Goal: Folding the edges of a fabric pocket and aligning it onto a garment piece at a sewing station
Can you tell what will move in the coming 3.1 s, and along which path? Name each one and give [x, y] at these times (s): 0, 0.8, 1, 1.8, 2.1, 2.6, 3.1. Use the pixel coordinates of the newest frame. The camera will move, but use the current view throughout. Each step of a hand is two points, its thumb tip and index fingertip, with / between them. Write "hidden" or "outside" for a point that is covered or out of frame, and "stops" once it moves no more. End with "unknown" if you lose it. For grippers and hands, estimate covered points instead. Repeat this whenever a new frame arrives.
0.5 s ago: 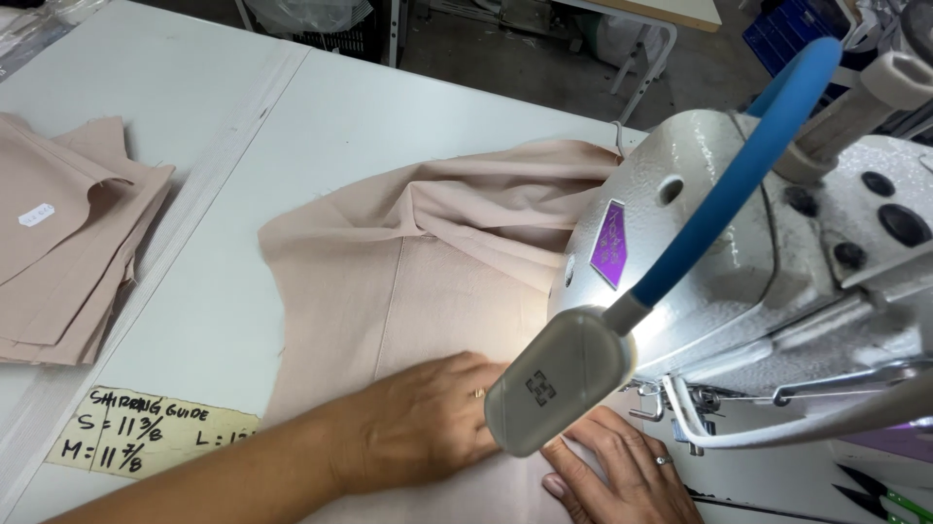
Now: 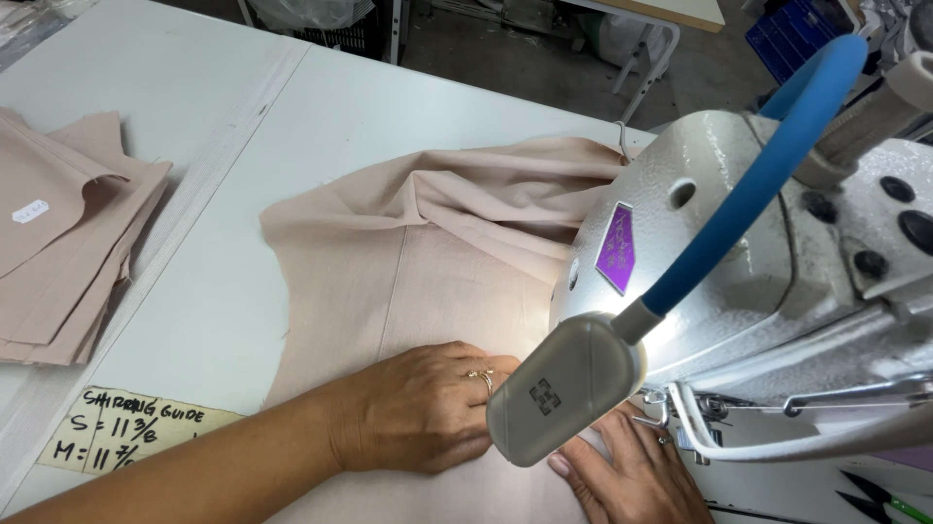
pale pink garment piece: [440, 311] [439, 292] [439, 288] [440, 280] stops
left hand: [499, 419]/[491, 425] [511, 388]/[524, 382] [510, 386]/[526, 373] [503, 369]/[518, 366] [511, 380]/[517, 372] stops
right hand: [561, 460]/[558, 439] [561, 429]/[573, 416] [557, 424]/[578, 419] [702, 398]/[691, 407] [708, 396]/[690, 406] [605, 394]/[603, 372] [597, 390]/[584, 368]

